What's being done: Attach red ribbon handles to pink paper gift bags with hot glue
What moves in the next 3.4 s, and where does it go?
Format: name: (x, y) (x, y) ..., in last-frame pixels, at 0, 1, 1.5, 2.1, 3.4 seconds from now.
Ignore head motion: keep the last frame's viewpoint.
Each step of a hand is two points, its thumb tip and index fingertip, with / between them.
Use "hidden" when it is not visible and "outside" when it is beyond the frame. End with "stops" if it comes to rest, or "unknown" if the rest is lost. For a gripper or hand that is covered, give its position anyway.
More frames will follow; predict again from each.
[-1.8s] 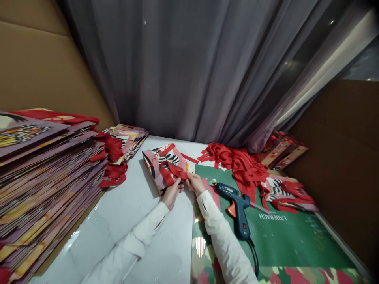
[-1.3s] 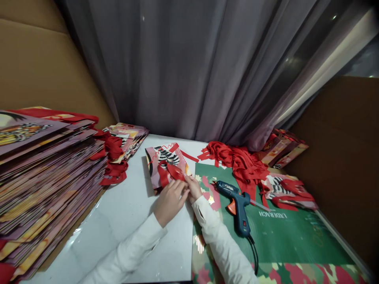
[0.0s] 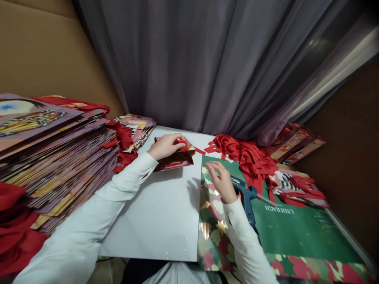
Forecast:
pink zebra-print gift bag: (176, 154) (177, 153) (178, 154) (178, 153) (169, 157)
red ribbon strip: (200, 151) (200, 151) (200, 151) (200, 151) (190, 143)
left hand: (185, 144)/(184, 146) (186, 141)/(185, 141) (187, 141)/(185, 142) (187, 140)/(185, 141) (169, 146)/(170, 147)
right hand: (209, 166)/(205, 165) (192, 152)/(189, 152) (207, 175)/(203, 174) (243, 189)/(239, 209) (200, 137)/(199, 135)

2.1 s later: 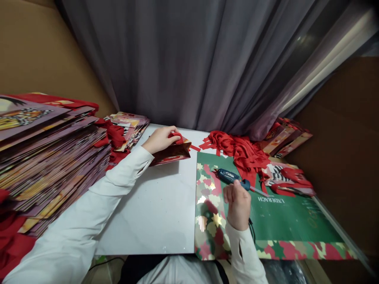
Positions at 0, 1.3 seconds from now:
pink zebra-print gift bag: (172, 150) (163, 154)
red ribbon strip: (195, 148) (183, 139)
left hand: (181, 137)/(179, 138) (162, 144)/(163, 145)
right hand: (235, 181)/(232, 200) (194, 134)/(193, 132)

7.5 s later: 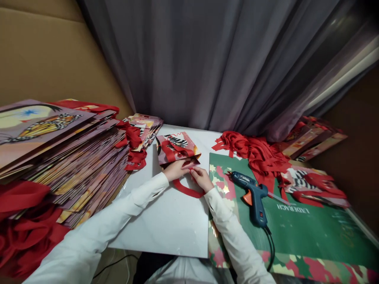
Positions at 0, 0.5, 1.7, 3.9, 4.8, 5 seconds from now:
pink zebra-print gift bag: (177, 150) (175, 149) (176, 150) (180, 156) (182, 156) (183, 159)
red ribbon strip: (190, 192) (194, 198) (193, 202) (194, 210) (194, 210) (190, 207)
left hand: (189, 170)/(190, 161) (187, 170)/(187, 164) (189, 172)/(191, 169) (171, 180)/(176, 175) (170, 194)/(181, 187) (171, 194)/(182, 187)
right hand: (189, 170)/(190, 175) (191, 171)/(192, 177) (191, 169)/(194, 173) (198, 173)/(199, 159) (203, 165)/(196, 154) (192, 190)/(188, 186)

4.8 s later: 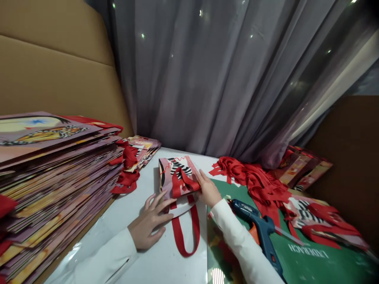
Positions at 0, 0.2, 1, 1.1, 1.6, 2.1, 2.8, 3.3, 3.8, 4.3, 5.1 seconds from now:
red ribbon strip: (187, 254) (183, 249) (178, 231) (183, 254) (187, 262) (193, 260) stops
blue hot glue gun: (259, 226) (259, 226) (259, 226) (259, 226) (259, 226) (260, 227) (281, 225) (237, 225) (199, 210) (195, 208) (203, 207)
left hand: (160, 227)/(174, 218) (162, 227)/(176, 218) (161, 229)/(176, 217) (162, 229)/(177, 216) (161, 228)/(178, 216) (161, 229)/(178, 217) (159, 232)/(177, 217) (158, 232)/(178, 217) (156, 232)/(178, 216) stops
right hand: (201, 190)/(194, 177) (188, 221)/(183, 215) (178, 247)/(174, 239) (186, 234)/(184, 226) (196, 224)/(192, 225) (256, 237)/(264, 243) (269, 244)/(261, 232) (232, 239)/(227, 231) (209, 219)/(207, 218) (205, 217)/(204, 217) (210, 217)/(206, 213)

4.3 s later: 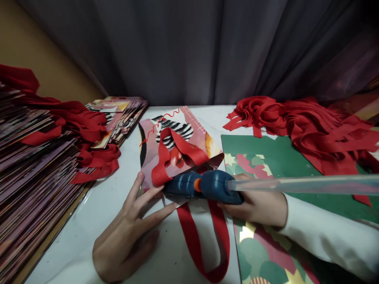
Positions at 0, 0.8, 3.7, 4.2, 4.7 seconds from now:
pink zebra-print gift bag: (178, 145) (176, 146) (156, 157) (161, 156) (160, 156)
blue hot glue gun: (206, 186) (219, 181) hidden hidden (230, 173)
left hand: (148, 226)/(174, 206) (147, 229)/(175, 207) (157, 237)/(178, 209) (155, 235)/(178, 209) (155, 239)/(178, 213)
right hand: (224, 201)/(223, 202) (234, 198)/(225, 191) unknown

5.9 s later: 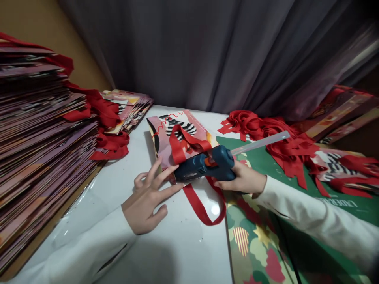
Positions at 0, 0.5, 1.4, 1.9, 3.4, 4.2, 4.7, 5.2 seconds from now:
pink zebra-print gift bag: (179, 141) (180, 140) (178, 143) (173, 143) (171, 142) (173, 142) stops
blue hot glue gun: (210, 165) (218, 163) (232, 159) (234, 156) (229, 163) (234, 161) (227, 169) (236, 164)

